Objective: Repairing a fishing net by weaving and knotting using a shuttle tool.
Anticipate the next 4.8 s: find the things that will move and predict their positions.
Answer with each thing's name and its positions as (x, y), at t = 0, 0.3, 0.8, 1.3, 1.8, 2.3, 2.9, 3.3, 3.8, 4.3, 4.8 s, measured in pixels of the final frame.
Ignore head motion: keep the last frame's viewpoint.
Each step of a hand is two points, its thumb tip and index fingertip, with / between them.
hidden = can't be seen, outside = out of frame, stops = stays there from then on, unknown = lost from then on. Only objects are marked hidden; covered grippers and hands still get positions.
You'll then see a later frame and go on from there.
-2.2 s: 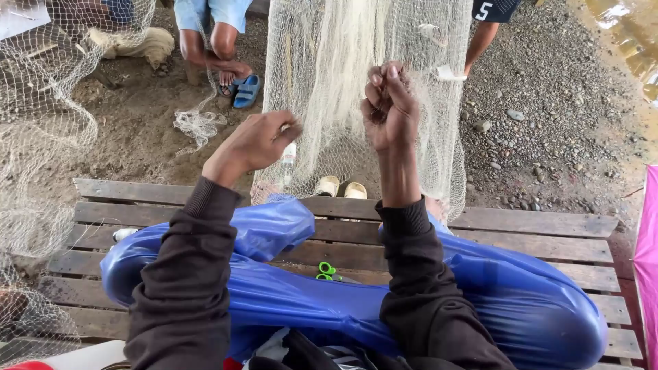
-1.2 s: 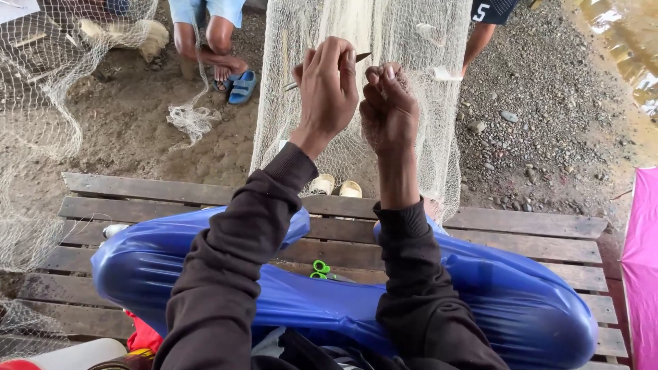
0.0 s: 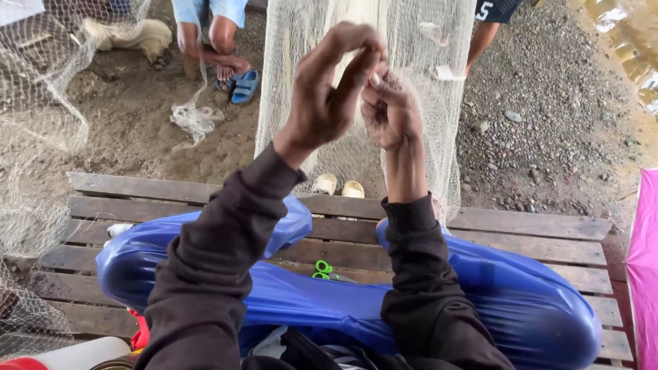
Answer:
slim brown netting shuttle: (315, 139) (291, 187) (237, 295) (263, 189) (291, 198) (293, 197) (296, 197) (294, 197) (300, 202) (301, 203) (316, 143)
left hand: (370, 54)/(380, 52) (302, 100)/(318, 86) (252, 282)/(262, 283) (305, 175)/(299, 146) (315, 199)/(329, 170) (320, 197)/(331, 170) (326, 198)/(334, 171) (326, 200)/(332, 167) (333, 208)/(341, 170) (334, 210)/(343, 174) (304, 147)/(309, 124)
right hand: (366, 79)/(370, 74) (376, 82)/(381, 81) (374, 83)/(362, 96) (368, 77)/(369, 92) (373, 79)/(370, 87) (378, 78)/(371, 86) (365, 77)/(360, 94) (378, 74)/(372, 83) (386, 76)/(378, 86) (384, 78)/(381, 87) (393, 71)/(389, 80)

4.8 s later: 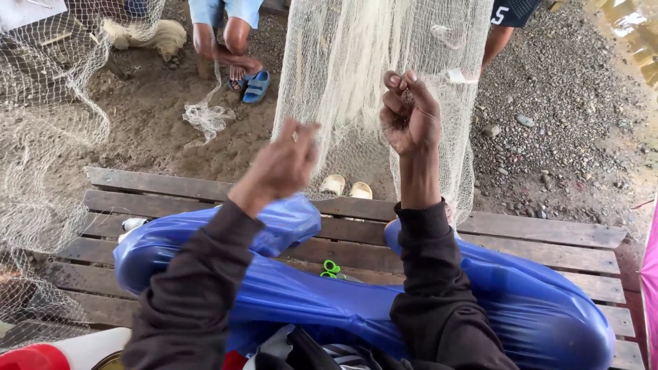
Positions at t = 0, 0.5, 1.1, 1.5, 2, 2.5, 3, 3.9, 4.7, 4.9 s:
slim brown netting shuttle: (331, 143) (352, 66) (335, 74) (325, 79) (370, 65) (394, 64) (343, 75) (342, 54) hidden hidden
left hand: (319, 147)/(324, 125) (378, 70)/(374, 72) (301, 158)/(304, 180) (344, 67)/(342, 77) (388, 63)/(391, 56) (419, 70)/(426, 77) (385, 80)/(379, 71) (351, 49)/(378, 46) (330, 193)/(342, 174) (330, 192)/(343, 172)
right hand: (410, 73)/(405, 82) (411, 71)/(412, 77) (401, 72)/(403, 78) (408, 71)/(411, 77) (409, 69)/(394, 63) (403, 70)/(393, 68) (407, 68)/(393, 71) (408, 71)/(404, 74) (388, 90)/(389, 93) (385, 91)/(387, 94)

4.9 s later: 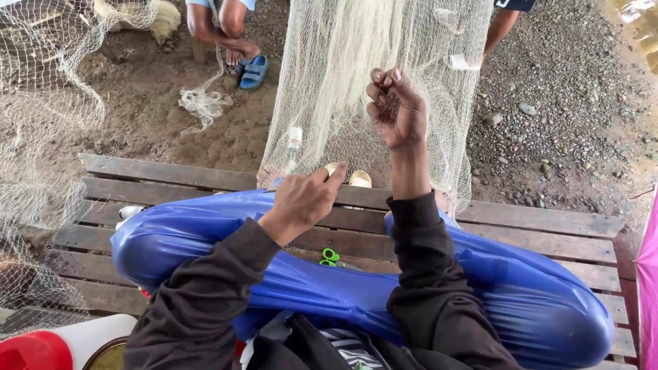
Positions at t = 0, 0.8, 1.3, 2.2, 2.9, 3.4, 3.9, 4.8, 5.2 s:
slim brown netting shuttle: hidden hidden (333, 50) (380, 40) (353, 31) (383, 94) hidden hidden hidden
left hand: (331, 180)/(344, 160) (311, 149)/(322, 131) (362, 42)/(359, 53) (415, 48)/(413, 45) (390, 48)/(375, 48) (420, 119)/(426, 100) (310, 158)/(336, 146) (343, 181)/(356, 169) (339, 183)/(356, 170)
right hand: (390, 75)/(391, 78) (401, 63)/(405, 65) (409, 52)/(399, 57) (402, 55)/(395, 56) (411, 49)/(400, 60) (409, 53)/(402, 59) (410, 54)/(410, 62) (395, 77)/(390, 87) (395, 79)/(390, 87)

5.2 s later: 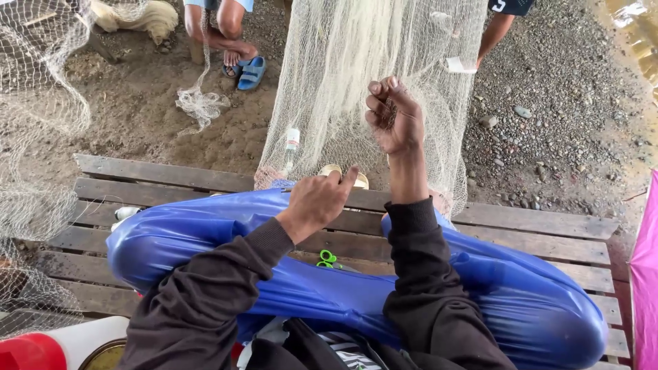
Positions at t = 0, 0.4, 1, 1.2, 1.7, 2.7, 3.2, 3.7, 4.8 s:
slim brown netting shuttle: hidden hidden (357, 36) (356, 34) (374, 45) hidden hidden hidden (327, 61)
left hand: (337, 183)/(354, 171) (323, 96)/(337, 87) (375, 36)/(369, 46) (371, 31)/(365, 41) (411, 63)/(406, 57) (343, 7)/(363, 22) unknown
right hand: (392, 81)/(386, 88) (407, 52)/(406, 56) (405, 54)/(401, 59) (402, 58)/(402, 61) (396, 62)/(388, 40) (397, 55)/(402, 58) (398, 53)/(398, 58) (398, 58)/(399, 62) (398, 48)/(394, 47)

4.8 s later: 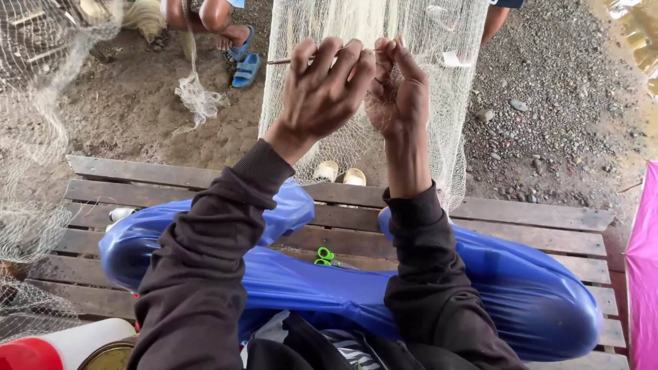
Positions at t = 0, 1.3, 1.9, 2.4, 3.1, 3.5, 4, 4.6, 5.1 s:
slim brown netting shuttle: (320, 58) hidden hidden hidden (310, 49) (355, 46) (369, 46) (331, 51) (333, 52)
right hand: (392, 43)/(388, 42) (389, 50)/(387, 54) (390, 55)/(392, 65) (375, 78)/(371, 85) (388, 57)/(384, 62) (391, 55)/(386, 61) (390, 55)/(370, 31) (403, 50)/(393, 65) (402, 51)/(392, 69)

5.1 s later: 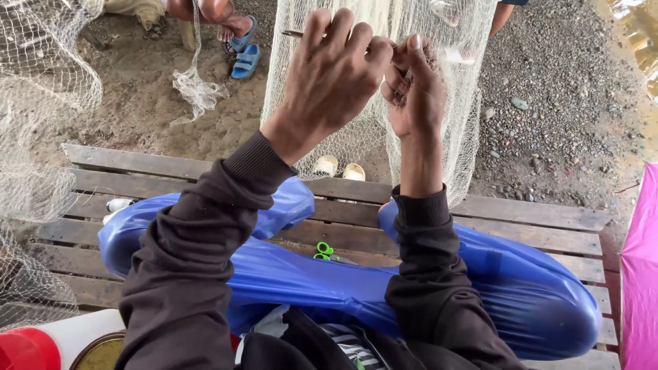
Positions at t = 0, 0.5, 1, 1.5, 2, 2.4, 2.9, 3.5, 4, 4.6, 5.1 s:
slim brown netting shuttle: (341, 42) (366, 96) (301, 82) (286, 64) (317, 130) (339, 140) (326, 64) (396, 22) (351, 96) (313, 157) (317, 158)
left hand: (383, 52)/(369, 52) (396, 109)/(392, 107) (335, 95)/(322, 85) (315, 62)/(340, 67) (334, 135)/(347, 154) (356, 144)/(347, 152) (350, 58)/(346, 67) (410, 28)/outside (342, 79)/(356, 71) (335, 154)/(338, 136) (339, 158)/(341, 133)
right hand: (412, 43)/(400, 62) (410, 46)/(404, 50) (411, 47)/(405, 48) (414, 44)/(406, 54) (426, 41)/(410, 53) (394, 46)/(387, 38) (411, 40)/(404, 47) (400, 45)/(384, 32) (421, 42)/(414, 40) (388, 52)/(377, 65) (393, 60)/(391, 58)

